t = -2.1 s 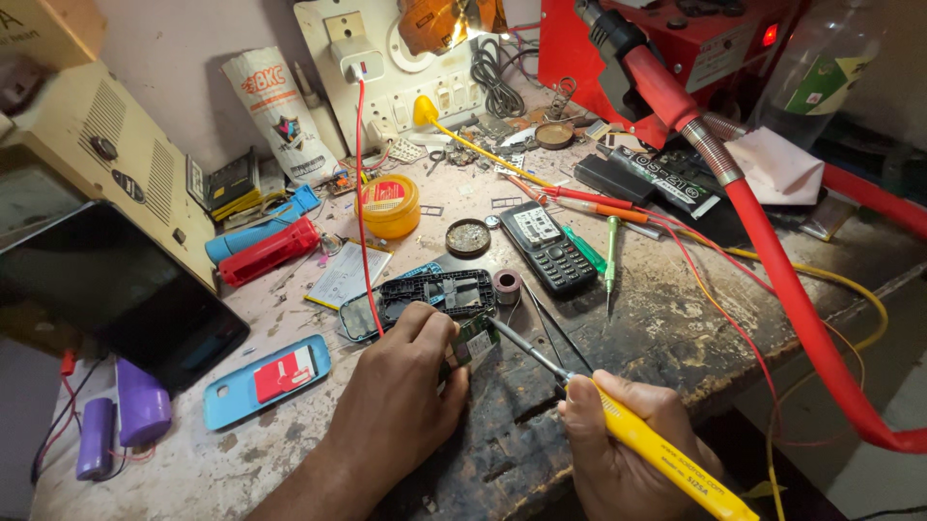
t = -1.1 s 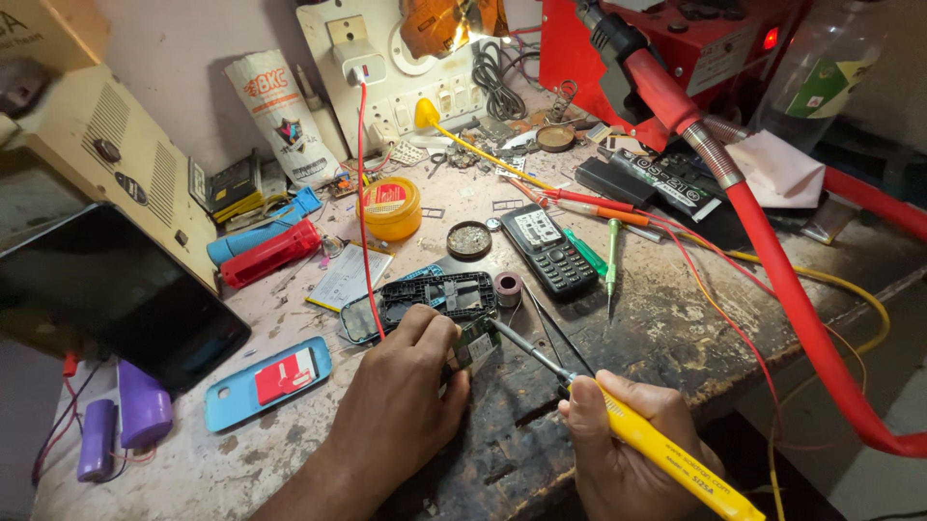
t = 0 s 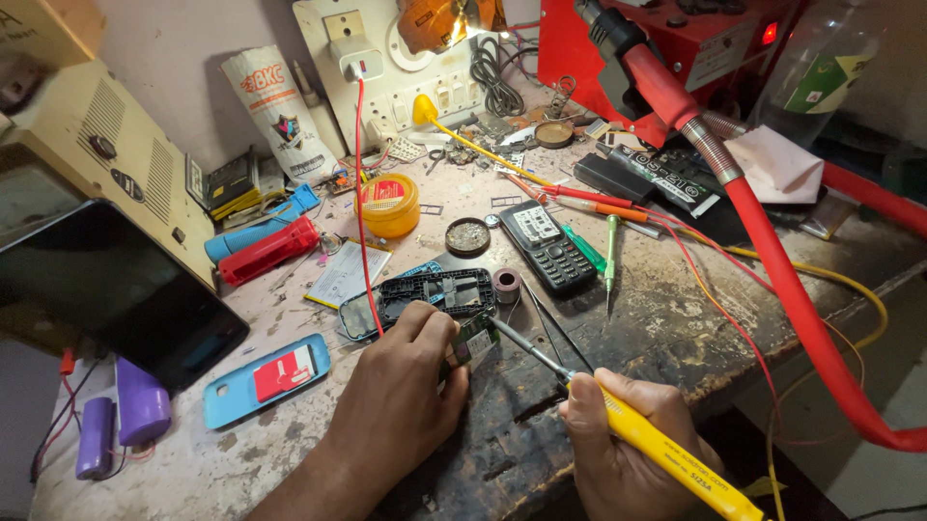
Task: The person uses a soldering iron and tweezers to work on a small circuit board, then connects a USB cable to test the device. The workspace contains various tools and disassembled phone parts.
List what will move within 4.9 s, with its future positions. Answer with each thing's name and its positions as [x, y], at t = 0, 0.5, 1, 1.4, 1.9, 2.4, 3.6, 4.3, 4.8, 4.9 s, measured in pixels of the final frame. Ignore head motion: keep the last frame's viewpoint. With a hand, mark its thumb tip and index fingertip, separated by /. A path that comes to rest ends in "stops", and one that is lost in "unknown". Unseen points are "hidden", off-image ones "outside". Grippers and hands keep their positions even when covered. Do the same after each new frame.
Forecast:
yellow soldering iron: [621, 418] [622, 414] [671, 396] [673, 396] [672, 396] [672, 396] [528, 407] [499, 371] [505, 367] [509, 382]
small green circuit board: [465, 344] [465, 344] [458, 346] [459, 349] [460, 358] [460, 357] [458, 367] stops
thin orange-handled tool: [621, 211] [621, 211] [621, 211] [621, 211] [621, 211] [621, 211] [621, 211] [621, 211] [595, 213] [600, 211]
left hand: [461, 369]/[451, 337] [460, 369]/[450, 337] [462, 370]/[442, 332] [459, 372]/[440, 335] [462, 386]/[445, 348] [465, 385]/[450, 347] [544, 459]/[552, 467] [507, 382]/[515, 407] [519, 394]/[521, 412] [530, 408]/[527, 422]
right hand: [577, 384]/[599, 380] [576, 383]/[603, 381] [639, 368]/[653, 363] [640, 368]/[656, 363] [641, 368]/[652, 367] [636, 366]/[651, 359] [539, 431]/[557, 425] [536, 429]/[548, 393] [602, 226]/[606, 213] [587, 222]/[594, 191]

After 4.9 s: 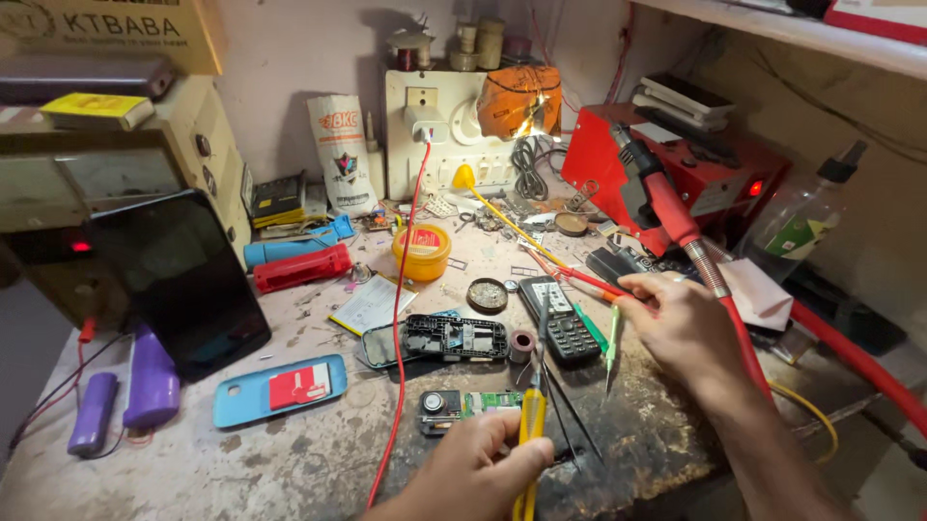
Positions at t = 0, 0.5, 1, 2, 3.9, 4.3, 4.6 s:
yellow soldering iron: [532, 423] [552, 474] [546, 462] [532, 456] outside outside outside
small flat metal blade: hidden hidden hidden hidden [662, 482] [636, 515] [614, 515]
thin orange-handled tool: [616, 291] hidden hidden hidden [652, 303] stops
left hand: [551, 448]/[541, 463] [553, 503]/[540, 484] [560, 477]/[523, 493] [552, 466]/[522, 486] outside outside outside
right hand: [611, 297]/[619, 273] [601, 304]/[596, 291] [605, 310]/[609, 309] [591, 301]/[572, 286] [677, 506]/[672, 485] outside outside/[647, 518]

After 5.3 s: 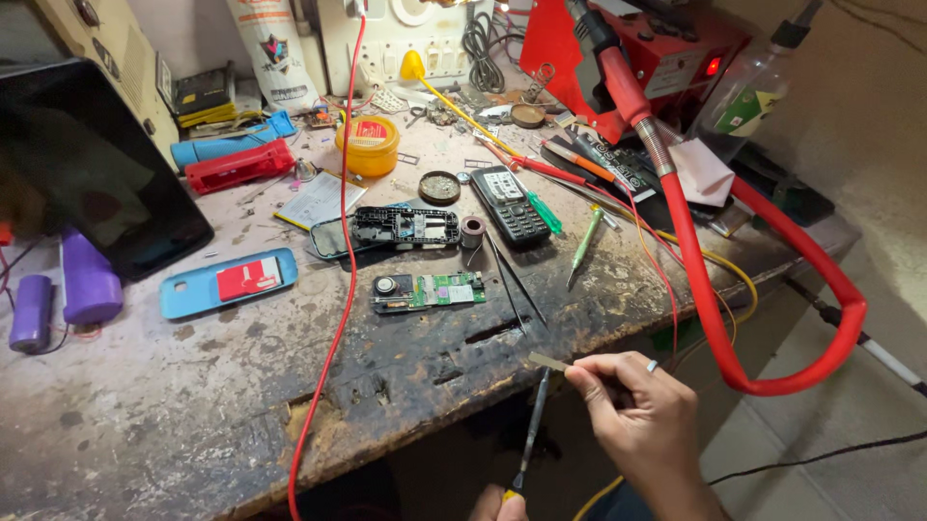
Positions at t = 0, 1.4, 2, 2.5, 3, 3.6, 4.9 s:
right hand: [575, 370]/[584, 364] [579, 373]/[588, 368] [575, 375]/[587, 369] [586, 372]/[592, 365] [579, 375]/[590, 372] [584, 372]/[591, 365] [591, 371]/[603, 366]

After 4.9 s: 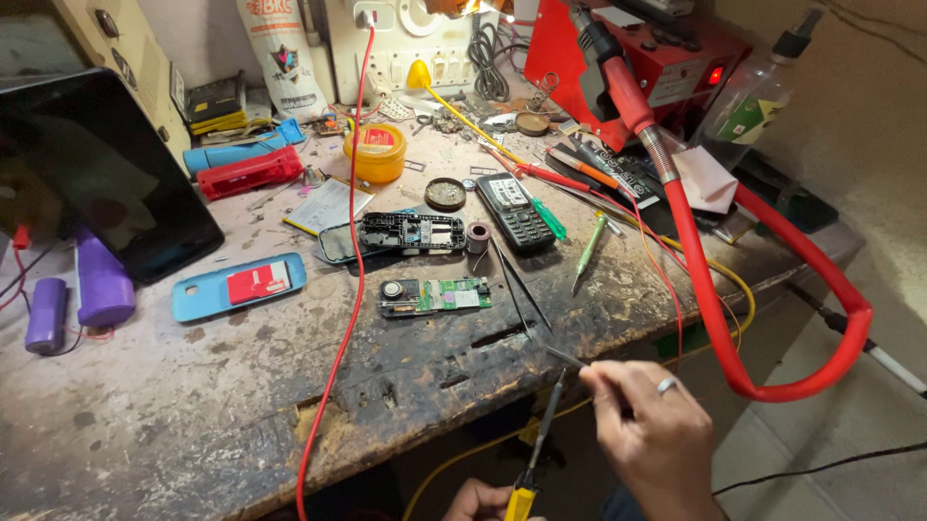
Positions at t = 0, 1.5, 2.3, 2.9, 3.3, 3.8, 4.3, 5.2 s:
yellow soldering iron: [519, 507] [511, 497] [528, 492] [499, 310] [631, 270] [627, 314] [598, 295] [516, 170]
small green circuit board: [435, 295] [435, 295] [435, 295] [435, 295] [435, 295] [411, 267] [393, 252] [379, 234]
left hand: [528, 501]/[515, 492] [527, 501]/[511, 485] [530, 477]/[534, 477] [496, 271]/[530, 303] [500, 300]/[483, 286] [432, 316]/[405, 280] [425, 303]/[407, 267] [414, 280]/[405, 261]
right hand: [593, 375]/[606, 369] [589, 373]/[593, 373] [617, 283]/[617, 266] [524, 365]/[545, 317] [634, 323]/[651, 284] [621, 313]/[634, 314] [581, 297]/[601, 276] [492, 170]/[507, 163]

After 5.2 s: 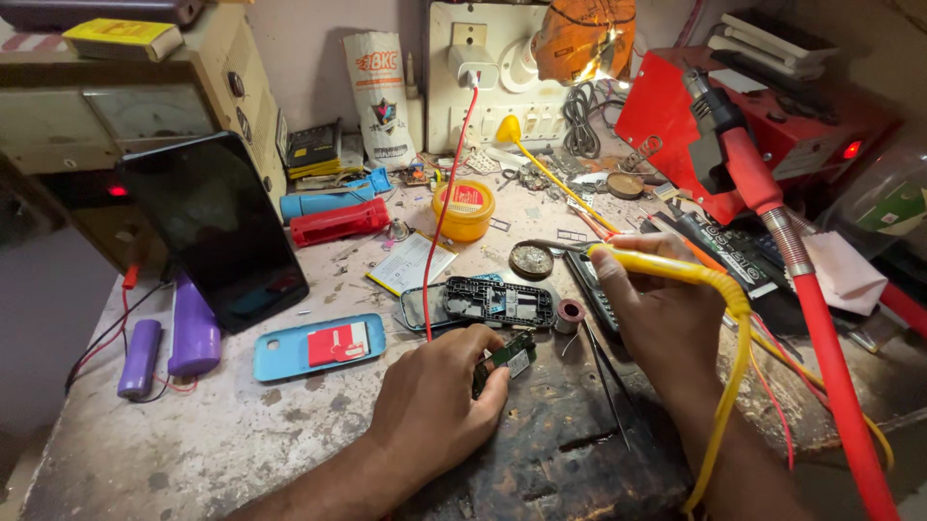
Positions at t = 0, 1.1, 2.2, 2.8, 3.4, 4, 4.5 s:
yellow soldering iron: [630, 260] [625, 262] [682, 467] [660, 476] [674, 479] [677, 477] [669, 479]
right hand: [602, 257]/[618, 250] [603, 258]/[617, 252] [664, 440]/[674, 442] [633, 458]/[668, 440] [656, 468]/[680, 455] stops

